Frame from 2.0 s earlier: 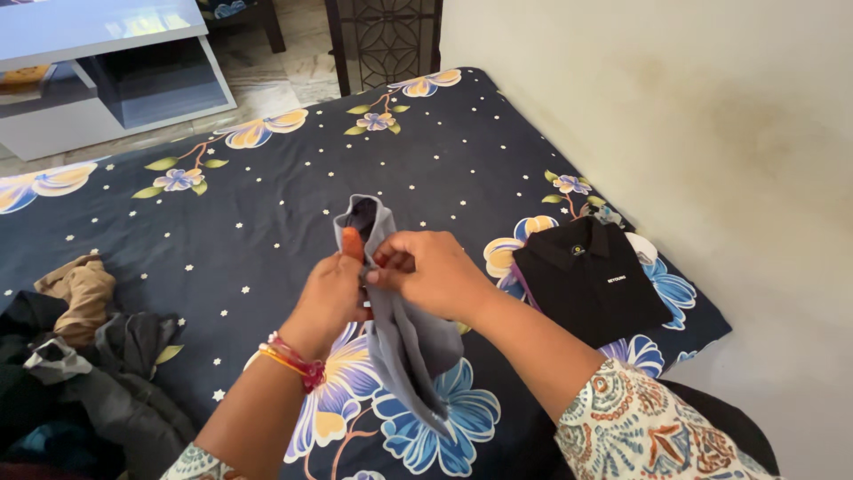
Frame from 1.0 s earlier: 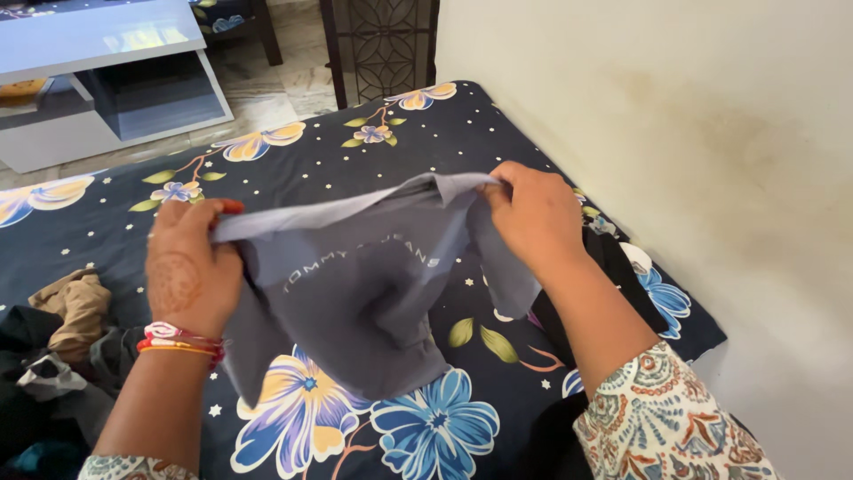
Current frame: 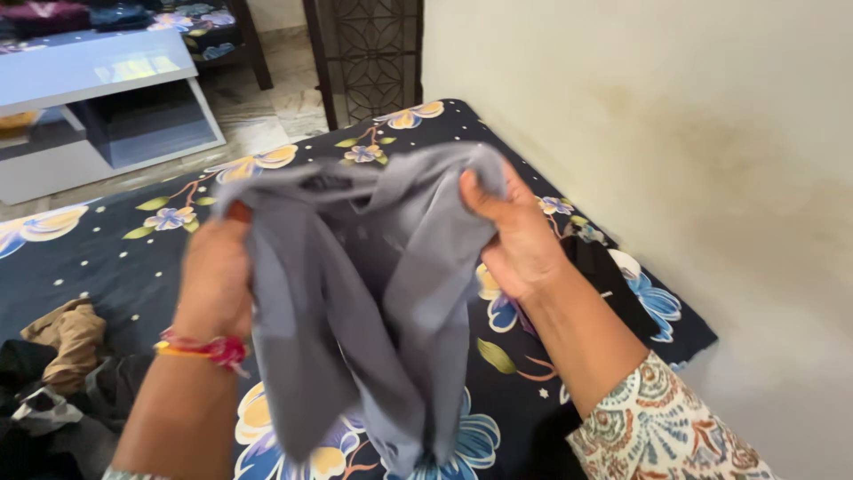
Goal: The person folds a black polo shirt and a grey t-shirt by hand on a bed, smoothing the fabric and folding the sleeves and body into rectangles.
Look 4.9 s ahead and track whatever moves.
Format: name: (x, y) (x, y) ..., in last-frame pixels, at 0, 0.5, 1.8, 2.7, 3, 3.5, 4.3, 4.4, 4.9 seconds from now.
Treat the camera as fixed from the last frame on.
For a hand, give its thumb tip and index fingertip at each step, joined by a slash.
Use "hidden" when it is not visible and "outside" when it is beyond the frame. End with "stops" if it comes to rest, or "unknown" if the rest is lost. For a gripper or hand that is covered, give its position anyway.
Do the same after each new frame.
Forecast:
grey printed t-shirt: (367, 293) (365, 278) (353, 284) (369, 320) (384, 368) (331, 103) (366, 327) (367, 342) (383, 373)
left hand: (247, 215)/(264, 217) (264, 230)/(285, 232) (233, 212)/(263, 220) (261, 317)/(279, 298) (276, 278)/(302, 267) (212, 13)/outside (305, 363)/(314, 342) (306, 393)/(315, 373) outside/(318, 476)
right hand: (459, 183)/(454, 161) (448, 216)/(423, 208) (457, 189)/(438, 177) (505, 304)/(476, 283) (490, 262)/(462, 255) (455, 59)/(427, 23) (456, 365)/(427, 351) (462, 392)/(434, 384) (506, 474)/(476, 468)

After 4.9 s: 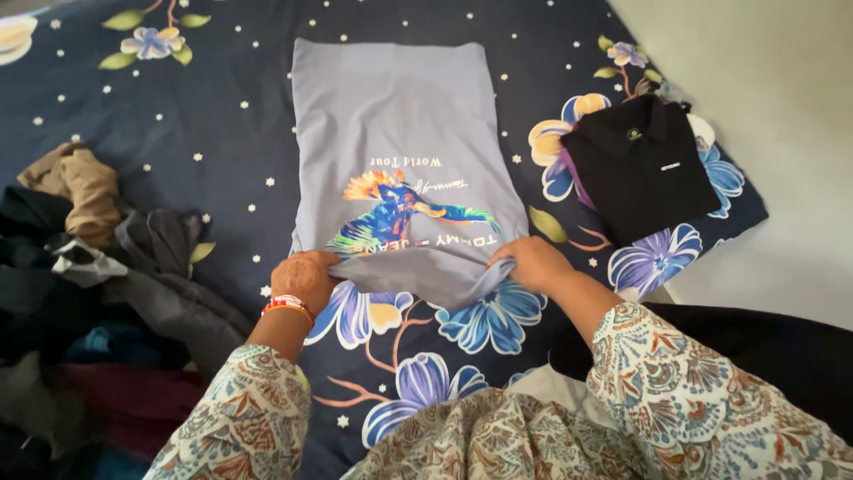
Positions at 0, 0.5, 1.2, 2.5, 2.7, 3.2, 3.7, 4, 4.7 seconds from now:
grey printed t-shirt: (400, 173) (407, 192) (407, 192) (419, 197) (423, 200) (419, 199) (423, 203) (412, 195) (404, 205)
left hand: (341, 279)/(336, 263) (331, 304)/(338, 290) (316, 321)/(336, 314) (322, 278)/(323, 270) (307, 288)/(308, 277) (374, 298)/(376, 280) (397, 348)/(356, 310) (386, 324)/(367, 321) (342, 358)/(344, 360)
right hand: (516, 272)/(488, 265) (519, 300)/(505, 292) (514, 317)/(503, 315) (468, 308)/(448, 300) (454, 291)/(439, 285) (406, 251)/(397, 251) (437, 263)/(438, 260) (329, 288)/(310, 280) (519, 318)/(532, 323)

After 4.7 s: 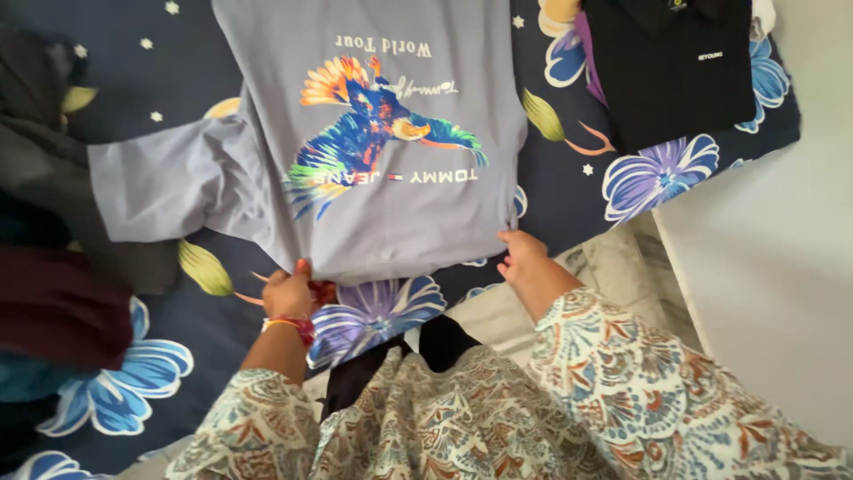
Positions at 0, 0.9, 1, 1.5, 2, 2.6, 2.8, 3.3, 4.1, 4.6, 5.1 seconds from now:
grey printed t-shirt: (380, 87) (364, 94) (363, 88) (361, 92) (363, 106) (362, 108) (366, 106) (365, 106) (372, 101) (379, 93) (384, 90)
left hand: (305, 265)/(307, 266) (303, 267)/(301, 258) (292, 258)/(292, 251) (271, 235)/(269, 225) (276, 268)/(282, 269) (262, 280)/(259, 271) (251, 286)/(241, 278) (252, 295)/(247, 280) (219, 215)/(144, 234) (259, 169)/(223, 135) (258, 197)/(209, 186)
right hand: (500, 233)/(512, 237) (461, 222)/(458, 220) (465, 220)/(460, 218) (471, 212)/(466, 209) (490, 227)/(487, 229) (514, 220)/(512, 222) (538, 230)/(538, 228) (521, 230)/(519, 235) (506, 174)/(538, 160) (478, 162)/(508, 120) (514, 137)/(524, 103)

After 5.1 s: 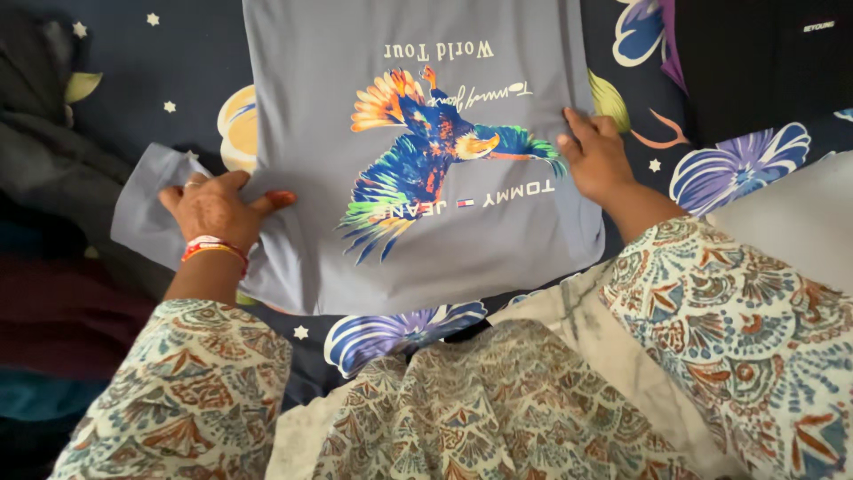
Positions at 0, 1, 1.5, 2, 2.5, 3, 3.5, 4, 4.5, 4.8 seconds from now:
grey printed t-shirt: (426, 93) (416, 101) (424, 104) (418, 105) (412, 121) (427, 113) (412, 122) (413, 122) (424, 109) (423, 74)
left hand: (293, 199)/(245, 186) (282, 230)/(249, 211) (257, 208)/(227, 175) (466, 272)/(459, 196) (473, 288)/(460, 206) (424, 301)/(393, 245) (338, 303)/(338, 281) (345, 297)/(338, 286) (388, 241)/(361, 194) (344, 183)/(300, 145)
right hand: (559, 145)/(571, 110) (566, 153)/(568, 135) (557, 162)/(580, 148) (587, 208)/(623, 174) (622, 208)/(654, 182) (512, 304)/(503, 255) (545, 265)/(517, 249) (538, 260)/(526, 258) (449, 233)/(437, 189) (492, 157)/(509, 115)

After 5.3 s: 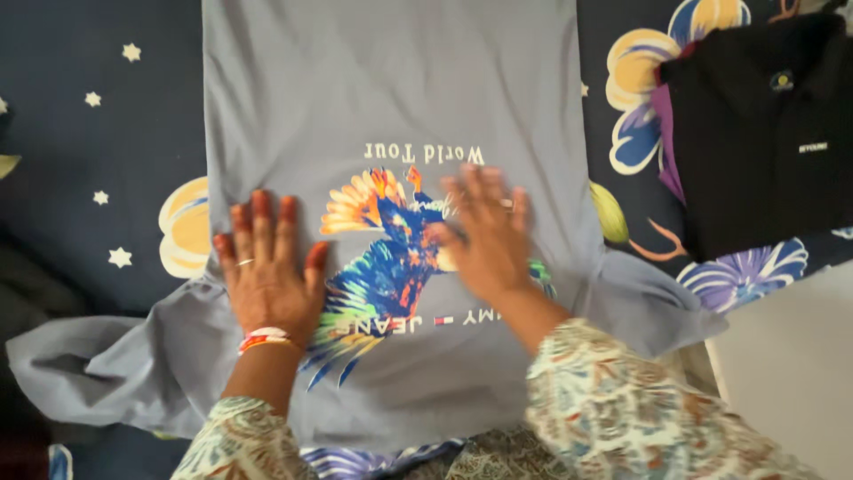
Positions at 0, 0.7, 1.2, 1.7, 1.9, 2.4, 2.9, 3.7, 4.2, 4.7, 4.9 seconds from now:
grey printed t-shirt: (400, 180) (395, 158) (393, 154) (390, 138) (387, 134) (379, 137) (389, 150) (388, 146) (413, 163) (396, 186) (393, 190)
left hand: (321, 246)/(286, 200) (305, 149)/(252, 104) (354, 103)/(320, 52) (377, 73)/(356, 14) (354, 55)/outside (370, 29)/outside outside (245, 151)/(179, 120) (315, 234)/(274, 196) (195, 352)/(141, 367) (195, 346)/(145, 391)
right hand: (436, 230)/(449, 179) (483, 134)/(513, 88) (430, 110)/(443, 58) (393, 97)/(389, 45) (427, 68)/(447, 9) (396, 53)/outside outside (530, 133)/(570, 95) (342, 258)/(339, 211) (283, 317)/(293, 269) (259, 340)/(266, 301)

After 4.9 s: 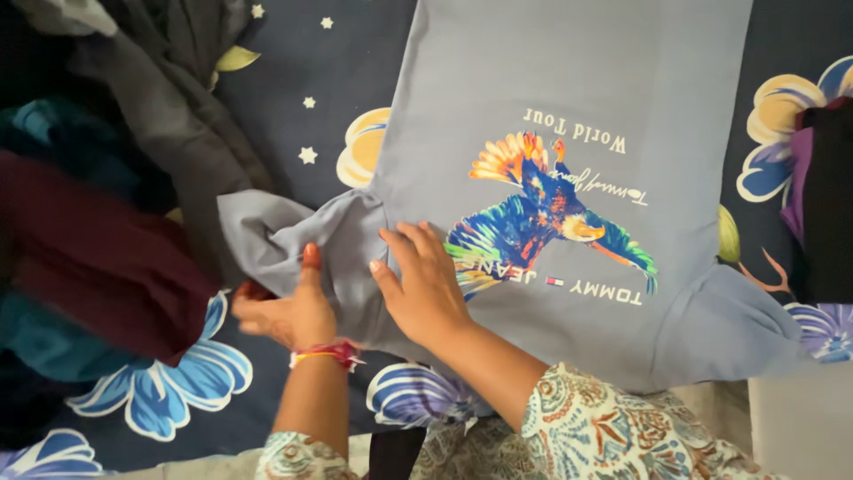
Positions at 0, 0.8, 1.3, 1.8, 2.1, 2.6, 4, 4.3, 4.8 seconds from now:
grey printed t-shirt: (553, 163) (539, 188) (540, 191) (548, 197) (543, 200) (545, 199) (547, 204) stops
left hand: (308, 251)/(248, 277) (437, 369)/(450, 342) (367, 362)/(331, 331) (367, 367)/(352, 349) (392, 376)/(379, 349) (372, 362)/(365, 345) (392, 373)/(385, 361) (396, 373)/(389, 360) (381, 366)/(379, 358)
right hand: (376, 265)/(389, 230) (488, 247)/(466, 253) (497, 288)/(493, 279) (576, 318)/(558, 311) (569, 327)/(563, 323) (559, 360)/(561, 340) stops

